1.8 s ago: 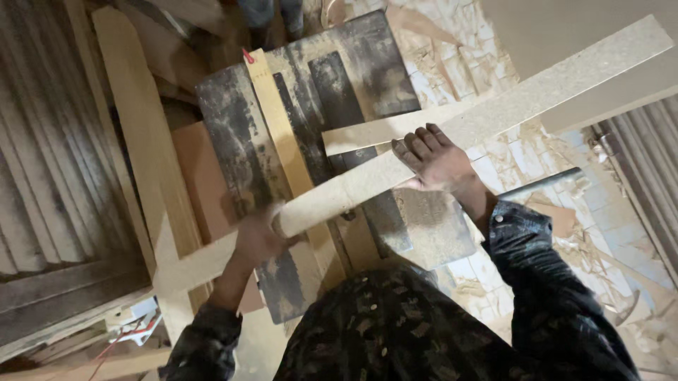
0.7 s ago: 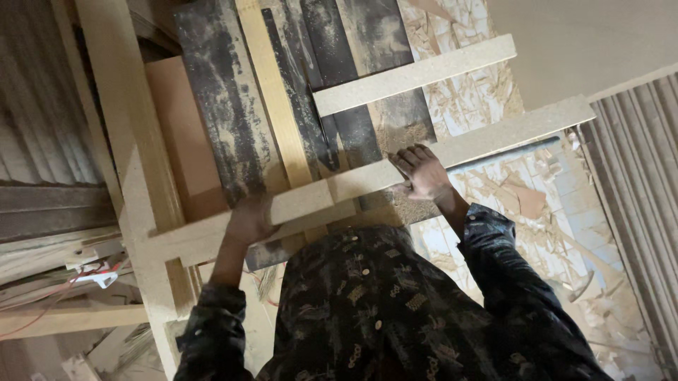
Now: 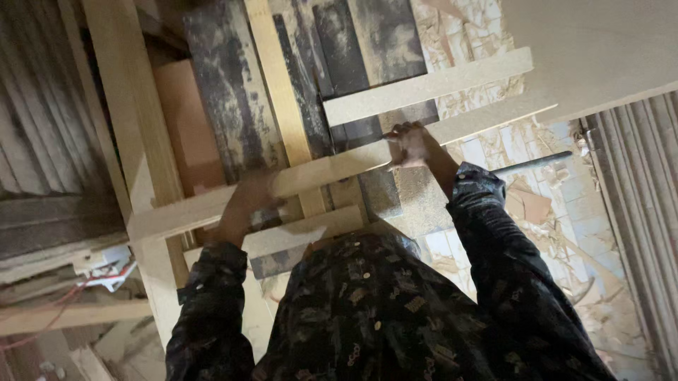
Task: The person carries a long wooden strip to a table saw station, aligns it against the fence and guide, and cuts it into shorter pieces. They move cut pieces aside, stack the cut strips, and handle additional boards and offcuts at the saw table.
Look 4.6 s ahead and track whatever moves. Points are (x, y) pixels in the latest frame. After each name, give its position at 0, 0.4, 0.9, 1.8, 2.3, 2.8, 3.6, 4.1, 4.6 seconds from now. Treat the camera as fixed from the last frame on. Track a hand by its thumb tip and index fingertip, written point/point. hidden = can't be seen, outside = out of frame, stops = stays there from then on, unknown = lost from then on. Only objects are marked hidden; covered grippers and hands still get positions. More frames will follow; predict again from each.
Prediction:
short wooden template strip: (231, 201) (245, 197) (252, 192) (235, 170) (238, 169) (234, 155) (259, 236) (277, 249) (350, 155)
pale wooden strip: (344, 165) (360, 164) (366, 162) (345, 140) (343, 142) (336, 131) (451, 99) (479, 52) (580, 99)
pale wooden strip: (428, 86) (428, 86) (428, 86) (428, 86) (428, 86) (428, 86) (435, 82) (466, 25) (570, 74)
short cut wooden strip: hidden hidden hidden hidden hidden hidden (260, 239) (278, 251) (276, 247)
left hand: (286, 205)/(282, 169) (298, 203)/(289, 171) (307, 204)/(289, 174) (293, 175)/(278, 146) (286, 170)/(280, 142) (279, 145)/(279, 121) (308, 237)/(293, 203) (311, 231)/(309, 216) (380, 213)/(339, 141)
right hand: (385, 171)/(380, 139) (387, 177)/(384, 143) (384, 178)/(383, 141) (377, 154)/(374, 114) (373, 157)/(368, 117) (369, 144)/(365, 102) (393, 73)/(421, 33) (448, 57)/(472, 22) (525, 115)/(566, 39)

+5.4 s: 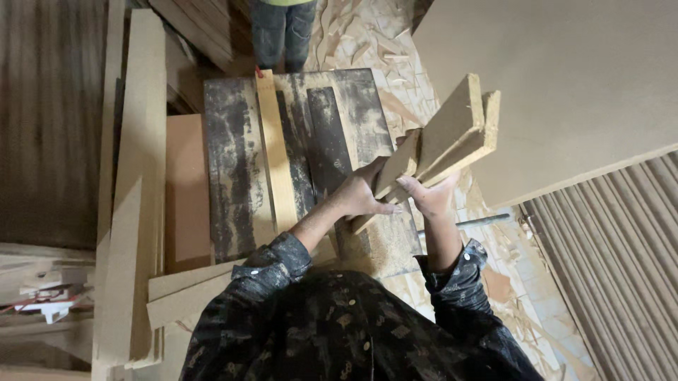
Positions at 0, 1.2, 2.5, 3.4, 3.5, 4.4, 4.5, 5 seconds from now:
short wooden template strip: (392, 175) (283, 191) (230, 213) (222, 195) (219, 203) (217, 188) (220, 187) (202, 200)
pale wooden strip: (445, 143) (334, 185) (250, 211) (238, 195) (237, 203) (236, 189) (236, 186) (201, 204)
pale wooden strip: (456, 159) (485, 195) (376, 264) (371, 251) (375, 265) (368, 243) (364, 236) (380, 237)
left hand: (399, 211)/(397, 161) (305, 213)/(292, 171) (273, 224)/(271, 182) (270, 208)/(273, 178) (274, 213)/(276, 180) (276, 200)/(270, 161) (274, 192)/(272, 160) (251, 186)/(242, 164)
right hand: (397, 180)/(420, 134) (481, 196)/(493, 160) (354, 237)/(355, 242) (354, 240)/(353, 232) (355, 246)/(357, 238) (346, 227)/(345, 221) (339, 215)/(342, 213) (356, 224)/(362, 221)

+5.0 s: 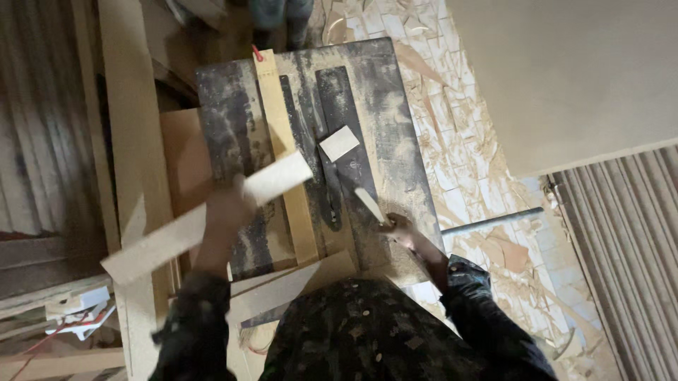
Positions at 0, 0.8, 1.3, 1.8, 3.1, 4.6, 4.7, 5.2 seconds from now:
short wooden template strip: (207, 219) (230, 255) (253, 295) (315, 231) (367, 195) (236, 211) (234, 205) (230, 204)
pale wooden strip: (207, 223) (235, 259) (258, 290) (273, 315) (273, 315) hidden hidden hidden
pale wooden strip: (394, 235) (501, 135) (535, 181) (575, 215) (429, 194) (262, 207) (261, 200) (255, 201)
left hand: (256, 198)/(245, 174) (271, 251)/(244, 234) (304, 272)/(299, 244) (343, 268)/(301, 204) (386, 213)/(379, 174) (289, 217)/(280, 185) (290, 213)/(279, 182) (283, 214)/(280, 184)
right hand: (369, 226)/(375, 219) (464, 131)/(479, 92) (502, 200)/(523, 147) (577, 252)/(603, 165) (507, 233)/(510, 157) (365, 199)/(362, 171) (362, 194)/(359, 165) (359, 200)/(358, 166)

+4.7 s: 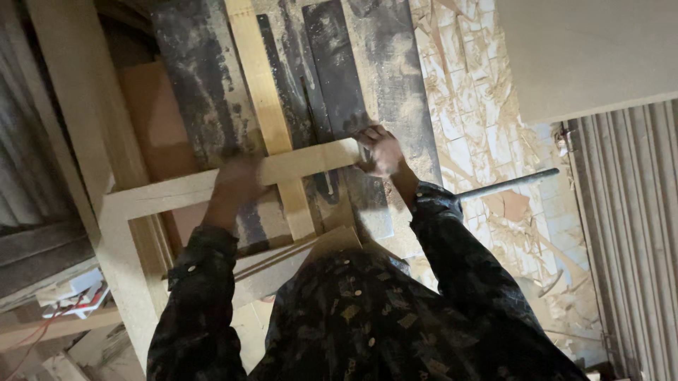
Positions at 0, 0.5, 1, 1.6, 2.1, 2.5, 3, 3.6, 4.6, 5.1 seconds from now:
short wooden template strip: (214, 183) (210, 182) (205, 168) (186, 218) (256, 274) (259, 269) (157, 354) (169, 340) (165, 331) (144, 275)
pale wooden strip: (244, 177) (238, 176) (232, 163) (189, 222) (258, 271) (261, 264) hidden hidden hidden hidden
stack of cut wooden strips: (263, 270) (263, 270) (263, 270) (263, 270) (263, 270) (256, 261) (286, 247) (405, 33) (395, 34) (395, 34)
long pale wooden strip: hidden hidden hidden hidden hidden hidden hidden hidden (113, 193) (93, 123)
left hand: (276, 189)/(262, 154) (269, 189)/(263, 156) (273, 179)/(262, 142) (250, 207)/(230, 177) (299, 253)/(296, 238) (305, 258)/(293, 228) (208, 309)/(156, 302) (213, 307)/(139, 307) (168, 258)/(122, 273) (174, 256)/(137, 264)
right hand: (354, 165)/(351, 133) (351, 170)/(349, 134) (343, 160)/(345, 125) (363, 168)/(372, 145) (385, 182)/(379, 180) (335, 238)/(326, 218) (342, 214)/(337, 206) (445, 82)/(436, 77) (388, 195)/(402, 180) (386, 193)/(395, 179)

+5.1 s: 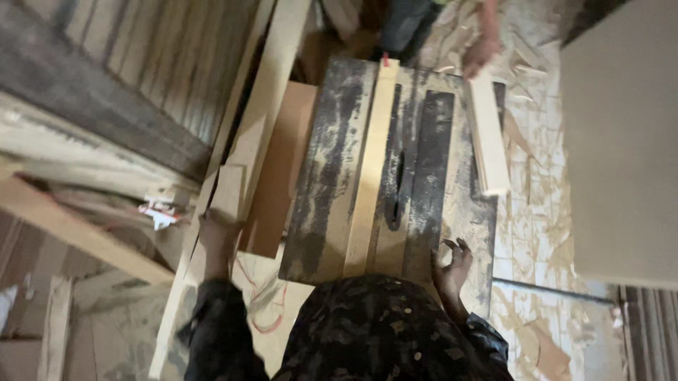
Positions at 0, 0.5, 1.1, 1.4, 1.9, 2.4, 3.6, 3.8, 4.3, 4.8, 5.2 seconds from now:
short wooden template strip: (217, 222) (285, 229) (307, 247) (282, 237) (306, 237) (318, 234) (335, 247) (353, 250) (302, 219) (308, 193) (313, 186)
long pale wooden strip: (260, 106) (382, 110) (405, 247) (384, 252) (420, 257) (433, 264) (442, 266) (443, 268) (395, 233) (405, 217) (409, 209)
left hand: (245, 219)/(218, 212) (276, 270)/(255, 232) (346, 261)/(358, 232) (330, 259)/(348, 232) (299, 248)/(294, 212) (247, 229)/(228, 208) (296, 248)/(290, 216) (353, 259)/(365, 233) (313, 237)/(322, 203) (314, 212)/(327, 182) (316, 205)/(327, 175)
right hand: (434, 252)/(447, 242) (410, 251)/(424, 242) (387, 267)/(389, 239) (387, 259)/(391, 235) (389, 256)/(392, 235) (394, 251)/(395, 231) (409, 273)/(423, 244) (408, 277)/(422, 244) (415, 252)/(431, 222) (423, 237)/(438, 211) (425, 230)/(439, 204)

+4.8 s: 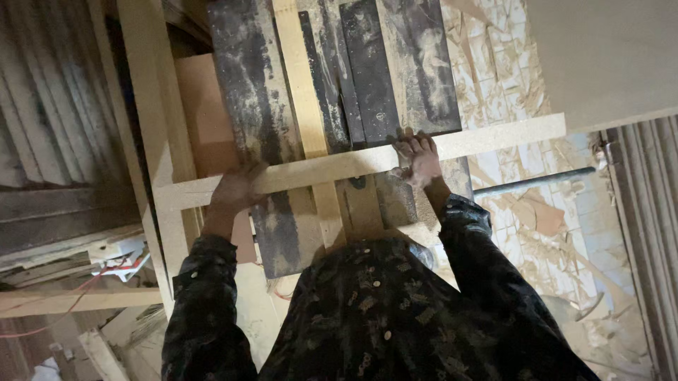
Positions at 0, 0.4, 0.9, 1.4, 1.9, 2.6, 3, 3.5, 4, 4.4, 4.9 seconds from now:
short wooden template strip: (252, 181) (254, 172) (245, 147) (254, 160) (301, 215) (422, 136) (432, 138) (288, 183) (255, 174) (249, 161) (245, 165)
long pale wooden strip: (362, 162) (362, 151) (353, 124) (446, 117) (597, 140) (503, 102) (502, 113) (322, 173) (280, 169) (275, 158) (270, 161)
short cut wooden strip: hidden hidden hidden (255, 162) (319, 228) stops
left hand: (267, 197)/(266, 161) (266, 190)/(263, 153) (262, 163)/(254, 129) (267, 178)/(253, 147) (316, 228)/(300, 197) (419, 188)/(400, 140) (424, 185)/(408, 138) (289, 204)/(281, 162) (270, 191)/(270, 150) (269, 182)/(267, 140) (268, 180)/(263, 144)
right hand: (389, 173)/(393, 140) (388, 165)/(392, 132) (385, 133)/(387, 100) (415, 130)/(426, 98) (595, 153)/(604, 108) (487, 168)/(477, 112) (496, 174)/(480, 105) (460, 144)/(465, 112) (375, 168)/(378, 123) (370, 162)/(371, 121) (374, 159)/(371, 121)

